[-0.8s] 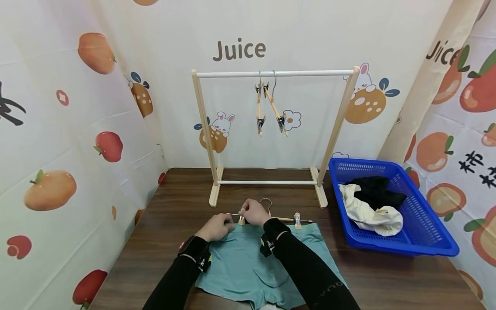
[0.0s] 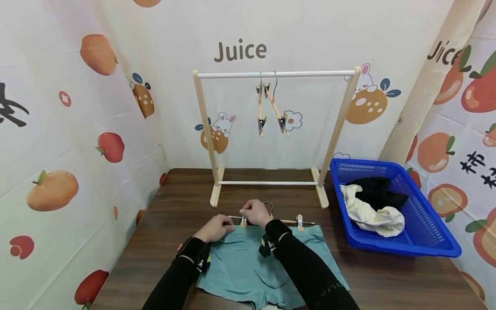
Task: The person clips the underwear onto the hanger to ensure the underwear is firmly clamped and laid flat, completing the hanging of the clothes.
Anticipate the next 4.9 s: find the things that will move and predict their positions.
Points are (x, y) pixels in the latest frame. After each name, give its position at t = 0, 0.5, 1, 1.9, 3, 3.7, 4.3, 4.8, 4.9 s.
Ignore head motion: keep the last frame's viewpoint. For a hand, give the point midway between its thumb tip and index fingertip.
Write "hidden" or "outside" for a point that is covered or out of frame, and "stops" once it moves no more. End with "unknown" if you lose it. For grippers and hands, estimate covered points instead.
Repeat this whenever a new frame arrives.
teal boxer briefs: (263, 266) (265, 267) (270, 265) (273, 265) (274, 265) (268, 262) (261, 243) (249, 203) (248, 193)
wooden clip hanger: (272, 220) (273, 223) (272, 223) (272, 223) (267, 222) (266, 220) (257, 208) (246, 172) (243, 165)
left hand: (234, 231) (231, 229) (232, 214) (242, 224) (261, 218) (264, 220) (257, 201) (247, 164) (245, 156)
right hand: (242, 213) (242, 215) (288, 212) (303, 223) (293, 223) (290, 222) (348, 227) stops

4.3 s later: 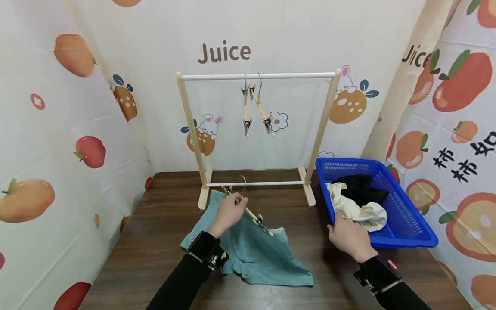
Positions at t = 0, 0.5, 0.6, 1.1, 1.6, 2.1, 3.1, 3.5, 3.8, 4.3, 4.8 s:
teal boxer briefs: (250, 244) (237, 204) (235, 195) (234, 184) (225, 153) (225, 156) (217, 159) (220, 149) (224, 150) (220, 149) (222, 139)
wooden clip hanger: (246, 209) (233, 174) (230, 167) (223, 133) (212, 106) (211, 112) (208, 114) (211, 112) (212, 108) stops
left hand: (245, 202) (234, 165) (232, 157) (224, 122) (212, 95) (212, 103) (212, 105) (211, 116) (204, 129) (206, 128) (252, 150)

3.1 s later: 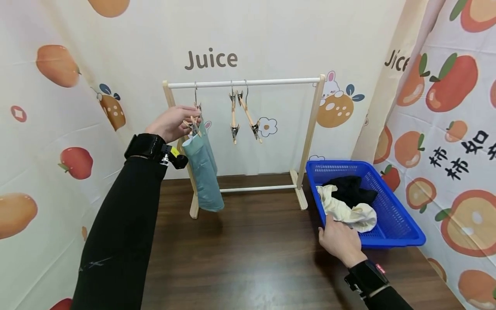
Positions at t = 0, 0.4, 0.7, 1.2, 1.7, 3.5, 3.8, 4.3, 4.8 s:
teal boxer briefs: (203, 165) (204, 155) (208, 157) (205, 155) (203, 146) stops
cream boxer briefs: (347, 212) (347, 212) (347, 212) (347, 212) (347, 212) hidden (344, 207) (333, 191) (309, 202)
left hand: (199, 111) (197, 122) (191, 135) (192, 135) (239, 156) (330, 227) (331, 225) (329, 204) (299, 202)

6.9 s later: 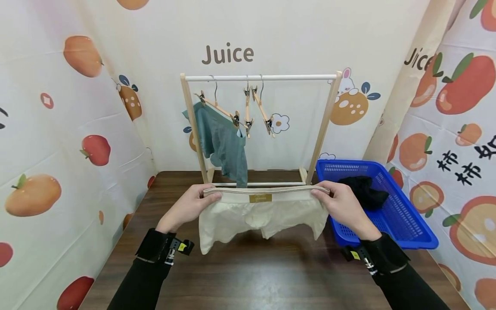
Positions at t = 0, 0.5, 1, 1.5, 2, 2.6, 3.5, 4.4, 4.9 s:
cream boxer briefs: (262, 214) (259, 225) (257, 248) (259, 252) (259, 252) (258, 251) (257, 242) stops
left hand: (221, 198) (216, 201) (220, 223) (227, 221) (227, 227) (223, 222) (241, 267) (243, 262) (245, 261)
right hand: (313, 193) (312, 200) (296, 222) (294, 225) (293, 230) (291, 228) (281, 270) (271, 254) (266, 267)

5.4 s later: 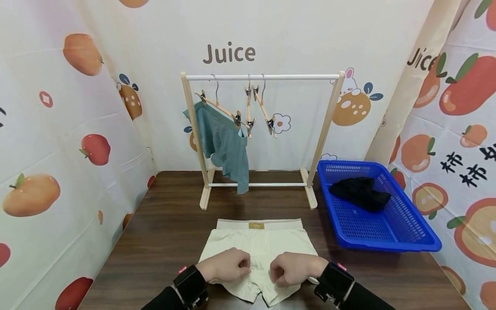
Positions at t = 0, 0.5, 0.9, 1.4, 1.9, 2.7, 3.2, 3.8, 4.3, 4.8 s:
left hand: (247, 273) (237, 256) (241, 249) unknown
right hand: (278, 284) (283, 258) (282, 248) stops

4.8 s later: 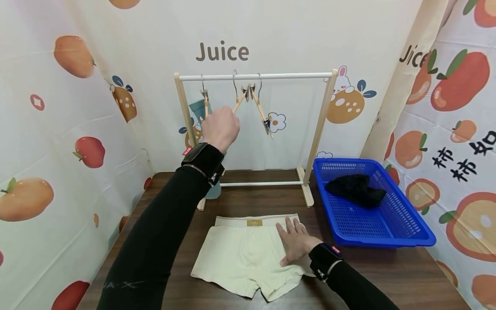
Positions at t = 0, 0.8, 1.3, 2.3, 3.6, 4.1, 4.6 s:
cream boxer briefs: (253, 253) (253, 253) (253, 253) (253, 253) (253, 253) (259, 269) (257, 269)
wooden clip hanger: (237, 104) (223, 110) (224, 135) (247, 219) (260, 230) (260, 242) (257, 221)
left hand: (230, 121) (213, 128) (213, 161) (228, 240) (234, 230) (231, 243) (230, 222)
right hand: (279, 246) (280, 246) (280, 246) (281, 233) (283, 231) (284, 245) (281, 221)

